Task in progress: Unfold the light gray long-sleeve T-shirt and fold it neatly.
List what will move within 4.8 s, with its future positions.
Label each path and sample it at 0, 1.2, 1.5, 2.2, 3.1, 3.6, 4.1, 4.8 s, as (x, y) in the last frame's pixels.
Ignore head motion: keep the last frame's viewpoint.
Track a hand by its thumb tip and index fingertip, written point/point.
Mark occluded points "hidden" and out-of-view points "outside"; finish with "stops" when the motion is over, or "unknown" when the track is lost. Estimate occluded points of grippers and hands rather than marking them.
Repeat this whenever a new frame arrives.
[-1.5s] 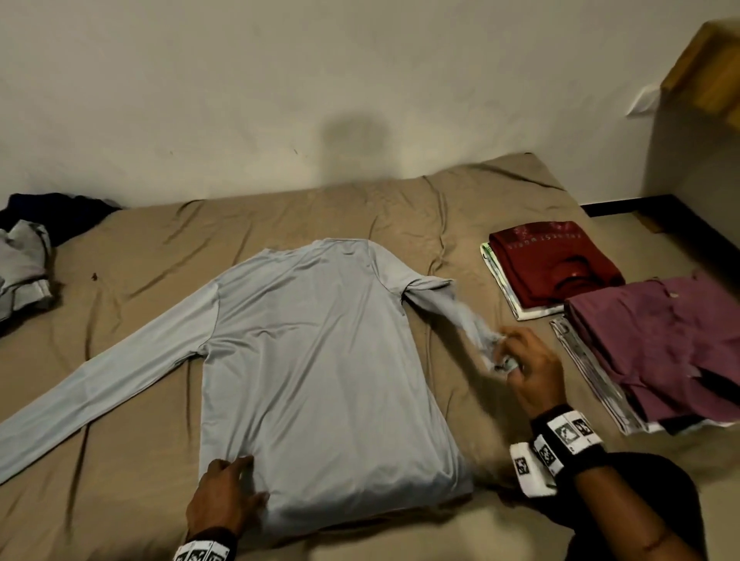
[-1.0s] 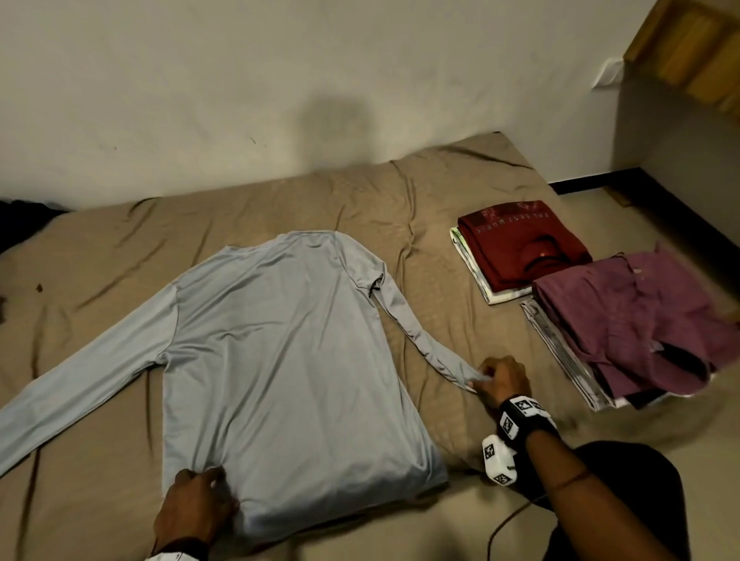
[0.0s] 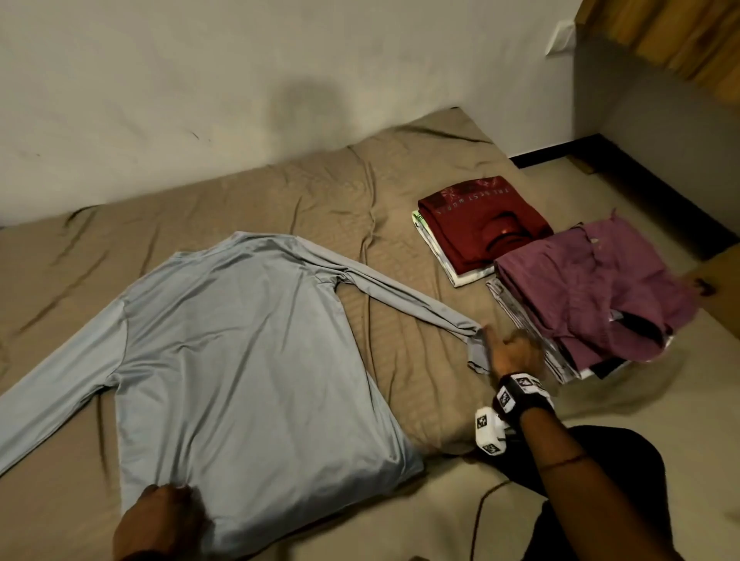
light gray long-sleeve T-shirt: (246, 387) (245, 356) (238, 351) (248, 338) (240, 369) (238, 374) (239, 385) (189, 378)
left hand: (214, 496)/(206, 492) (170, 268)/(150, 276) (166, 272)/(156, 271) (141, 251)/(130, 261) (173, 477)/(126, 428) outside outside (133, 536)/outside
right hand: (487, 326)/(506, 346) (284, 244)/(285, 238) (278, 235)/(275, 233) (283, 214)/(279, 211) (344, 400)/(345, 351) (391, 435)/(415, 433) (417, 441)/(418, 442) (52, 518)/(80, 488)

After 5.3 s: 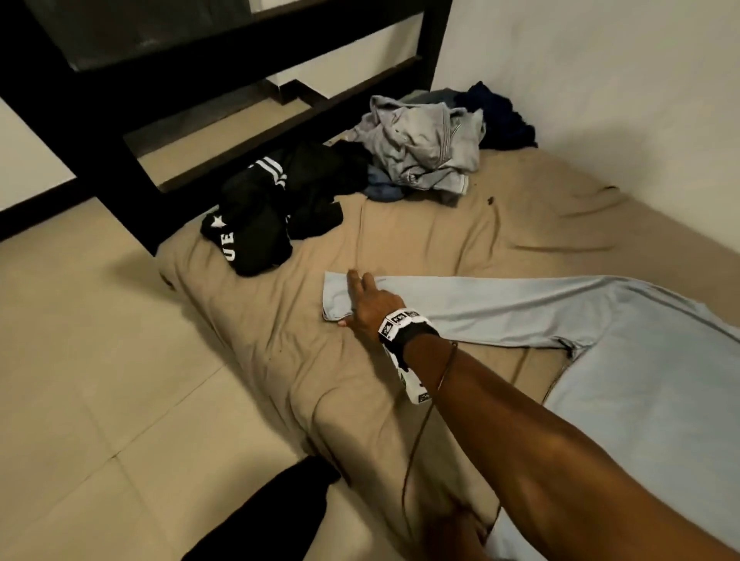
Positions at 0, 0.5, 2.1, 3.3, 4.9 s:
light gray long-sleeve T-shirt: (665, 440) outside outside outside hidden
right hand: (343, 319)/(356, 273) (616, 224)/(619, 220) outside outside unknown

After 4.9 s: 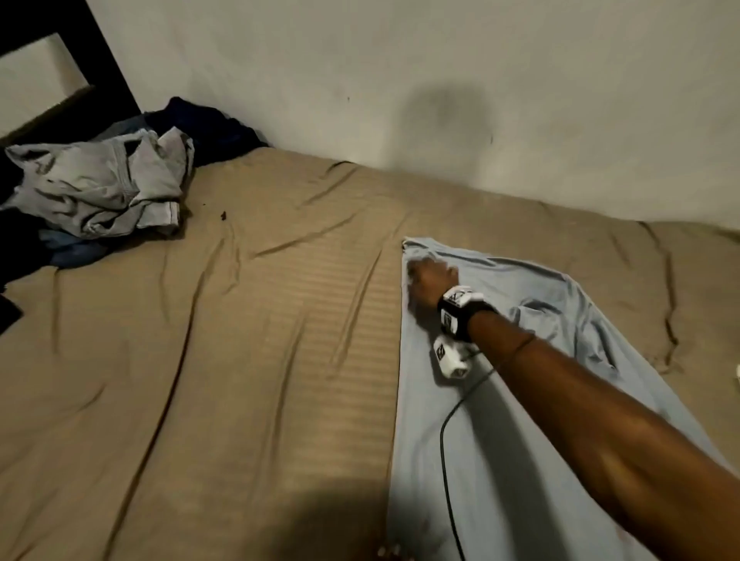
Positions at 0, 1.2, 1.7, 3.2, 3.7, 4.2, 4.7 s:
light gray long-sleeve T-shirt: hidden hidden (507, 466) (542, 494) (530, 488) (531, 492) (525, 484)

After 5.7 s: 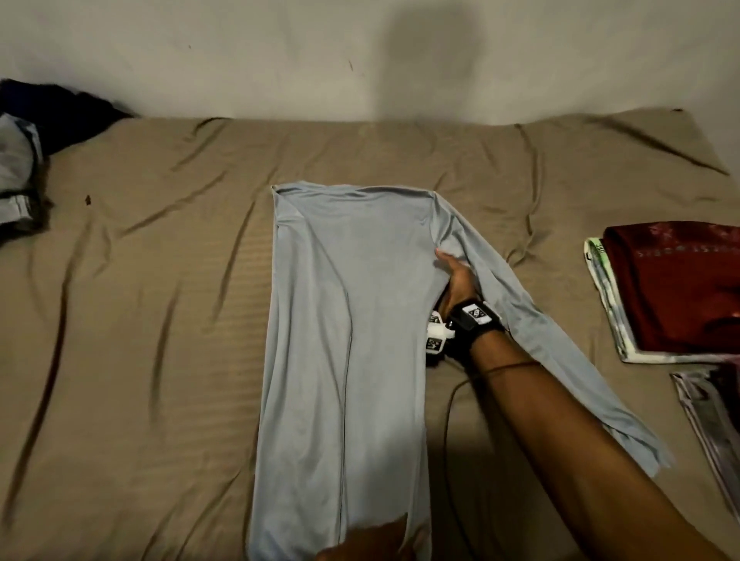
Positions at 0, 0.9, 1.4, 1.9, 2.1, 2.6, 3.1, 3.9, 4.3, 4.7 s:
light gray long-sleeve T-shirt: hidden hidden hidden (328, 377) (332, 383) (330, 381) (335, 372) (330, 347) (342, 331) (351, 322)

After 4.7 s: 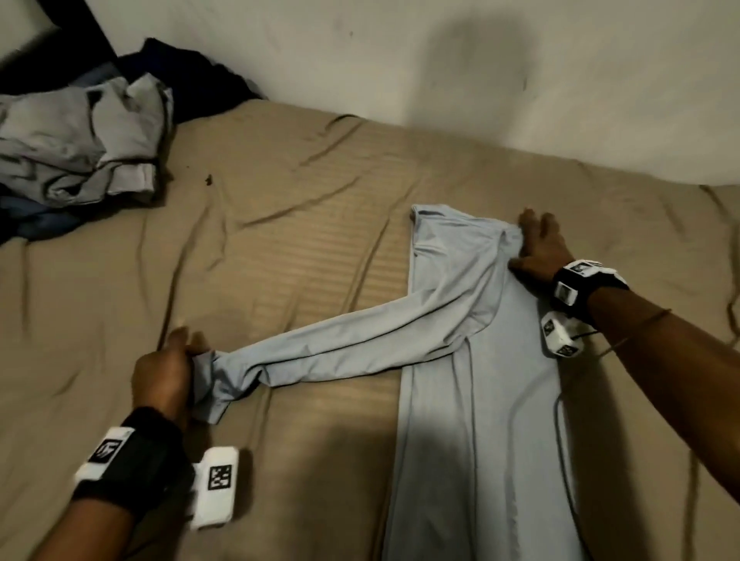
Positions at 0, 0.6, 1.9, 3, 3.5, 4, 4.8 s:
light gray long-sleeve T-shirt: (480, 387) (485, 398) (504, 498) (496, 485) (499, 495) (497, 487) (495, 489)
left hand: (201, 322)/(209, 350) (196, 311)/(205, 326) outside outside outside outside outside
right hand: (509, 265)/(530, 212) (504, 275)/(533, 222) outside outside outside outside outside

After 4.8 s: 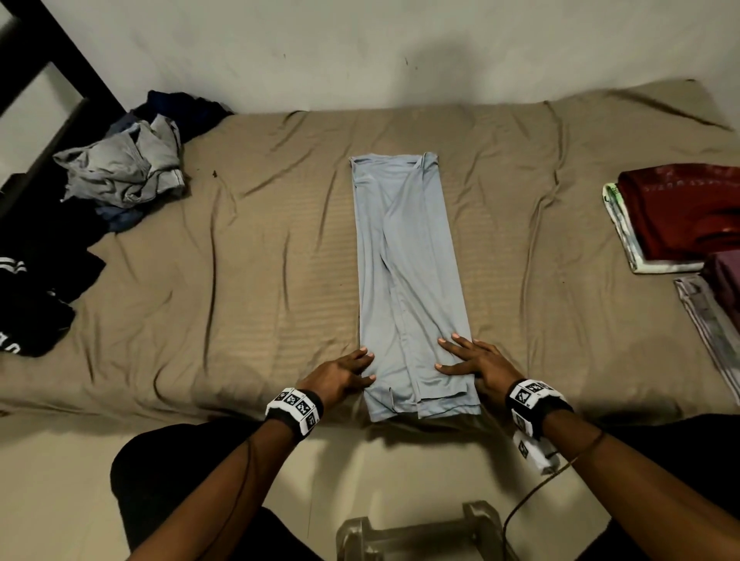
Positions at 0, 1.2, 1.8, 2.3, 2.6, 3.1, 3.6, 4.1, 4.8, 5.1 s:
light gray long-sleeve T-shirt: (409, 280) (413, 320) (405, 275) (408, 291) (406, 291) (407, 291) (409, 317) (406, 310) (407, 313) (408, 320)
left hand: (352, 388)/(370, 383) (361, 387)/(375, 391) (367, 322)/(352, 324) (369, 376)/(351, 340) (390, 396)/(381, 342) (359, 363)/(362, 342) (347, 272)/(340, 301) (356, 285)/(357, 294) (351, 331)/(362, 334) (358, 339)/(337, 338)
right hand: (484, 381)/(436, 367) (483, 387)/(468, 391) (451, 330)/(456, 332) (463, 371)/(471, 329) (433, 394)/(434, 340) (476, 348)/(462, 343) (464, 255)/(454, 271) (454, 307)/(455, 304) (467, 339)/(466, 323) (470, 343)/(482, 327)

